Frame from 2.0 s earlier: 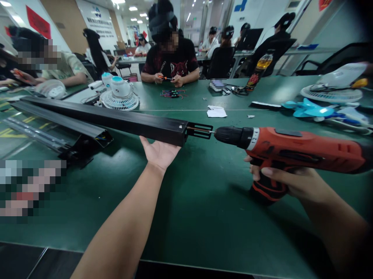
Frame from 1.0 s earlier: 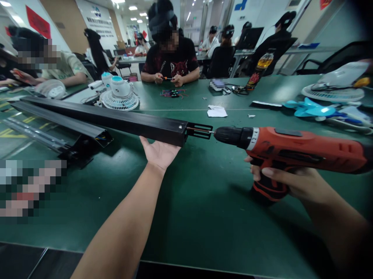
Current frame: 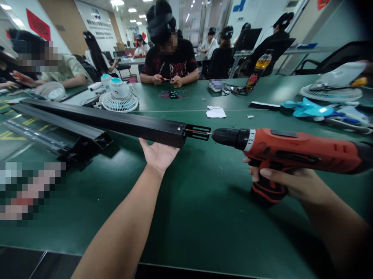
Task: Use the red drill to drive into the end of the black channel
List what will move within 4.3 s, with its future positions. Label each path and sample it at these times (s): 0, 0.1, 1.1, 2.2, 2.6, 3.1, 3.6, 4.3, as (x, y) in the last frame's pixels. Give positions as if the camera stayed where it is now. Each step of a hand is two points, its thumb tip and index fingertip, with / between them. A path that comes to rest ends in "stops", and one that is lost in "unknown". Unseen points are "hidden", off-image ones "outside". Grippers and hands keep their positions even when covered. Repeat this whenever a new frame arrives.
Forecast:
red cordless drill: (286, 153) (286, 153) (287, 153) (295, 155) stops
left hand: (139, 135)/(164, 121) (140, 135)/(164, 121) (139, 135)/(163, 121) (140, 127)/(161, 115) (138, 126)/(159, 116) (136, 130)/(153, 136) (135, 127)/(152, 142) (137, 130)/(153, 129)

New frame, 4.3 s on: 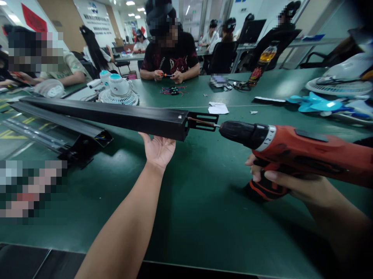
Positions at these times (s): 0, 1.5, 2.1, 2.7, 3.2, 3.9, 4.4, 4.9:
red cordless drill: (305, 154) (308, 152) (305, 149) (304, 149) (304, 148) (301, 147) (293, 148) (294, 148)
left hand: (138, 127)/(154, 126) (141, 123)/(158, 124) (145, 124)/(159, 127) (144, 125)/(158, 127) (146, 123)/(158, 126) (156, 120)/(166, 126) (154, 123)/(165, 130) (164, 133)/(160, 135)
right hand: (267, 174)/(251, 163) (274, 173)/(250, 155) (273, 169)/(252, 155) (273, 168)/(252, 154) (269, 167)/(252, 154) (267, 166)/(253, 153) (265, 168)/(251, 153) (264, 169)/(252, 156)

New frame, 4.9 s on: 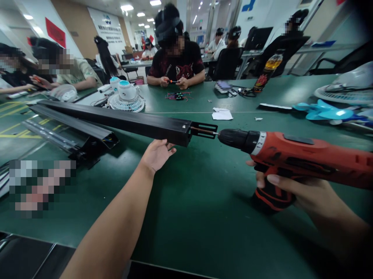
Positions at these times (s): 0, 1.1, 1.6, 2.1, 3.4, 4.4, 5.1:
left hand: (168, 138)/(164, 139) (168, 146)/(170, 144) (169, 146)/(172, 140) (169, 146)/(171, 139) (174, 144)/(172, 143) stops
right hand: (266, 177)/(255, 163) (268, 182)/(252, 168) (274, 178)/(258, 163) (278, 182)/(254, 163) (276, 182)/(254, 166) stops

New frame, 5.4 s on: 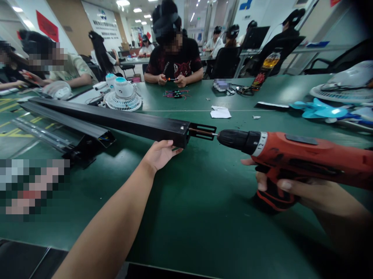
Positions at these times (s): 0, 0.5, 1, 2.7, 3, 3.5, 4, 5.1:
left hand: (173, 142)/(173, 141) (173, 141)/(172, 141) (173, 142)/(170, 143) (173, 142)/(172, 139) (173, 142)/(173, 139) (173, 142)/(172, 140) (170, 134)/(174, 134) (171, 133)/(175, 133)
right hand: (279, 184)/(251, 160) (275, 181)/(256, 167) (275, 182)/(256, 167) (278, 183)/(251, 161) (283, 183)/(260, 165) (290, 181)/(257, 163) (289, 183)/(253, 162) (284, 180)/(256, 165)

